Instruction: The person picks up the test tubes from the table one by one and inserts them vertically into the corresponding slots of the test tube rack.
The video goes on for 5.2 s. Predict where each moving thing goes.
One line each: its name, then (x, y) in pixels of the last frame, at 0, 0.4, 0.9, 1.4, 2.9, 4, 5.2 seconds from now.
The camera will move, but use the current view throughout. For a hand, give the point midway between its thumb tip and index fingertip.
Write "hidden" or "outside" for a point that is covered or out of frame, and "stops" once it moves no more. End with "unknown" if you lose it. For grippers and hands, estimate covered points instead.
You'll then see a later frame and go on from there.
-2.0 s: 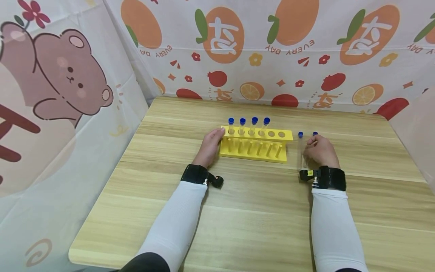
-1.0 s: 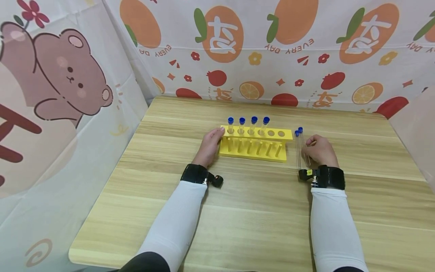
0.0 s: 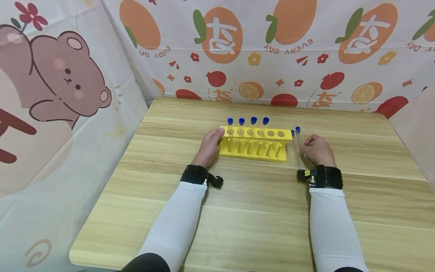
clear test tube with blue cap: (303, 147) (306, 143) (310, 128) (319, 117) (287, 120) (274, 132) (271, 135)
right hand: (293, 147) (294, 144) (301, 128) (310, 112) (285, 109) (265, 121) (262, 123)

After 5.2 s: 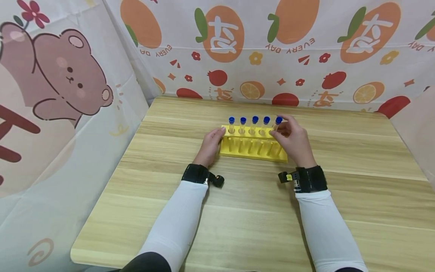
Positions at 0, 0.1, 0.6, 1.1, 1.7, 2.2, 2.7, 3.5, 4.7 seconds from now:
right hand: (263, 123) (263, 123) (267, 120) (281, 114) (296, 113) (294, 121) (290, 130) (285, 139) (288, 139)

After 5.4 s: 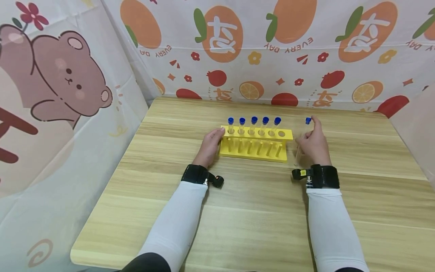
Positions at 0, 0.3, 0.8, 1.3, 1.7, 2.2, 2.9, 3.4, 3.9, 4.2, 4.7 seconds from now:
clear test tube with blue cap: (302, 141) (305, 134) (305, 125) (305, 123) (307, 118) (303, 115) (290, 123) (285, 127) (282, 131) stops
right hand: (296, 126) (298, 122) (298, 116) (301, 111) (306, 107) (306, 106) (286, 112) (281, 116) (276, 117) (273, 118) (272, 122)

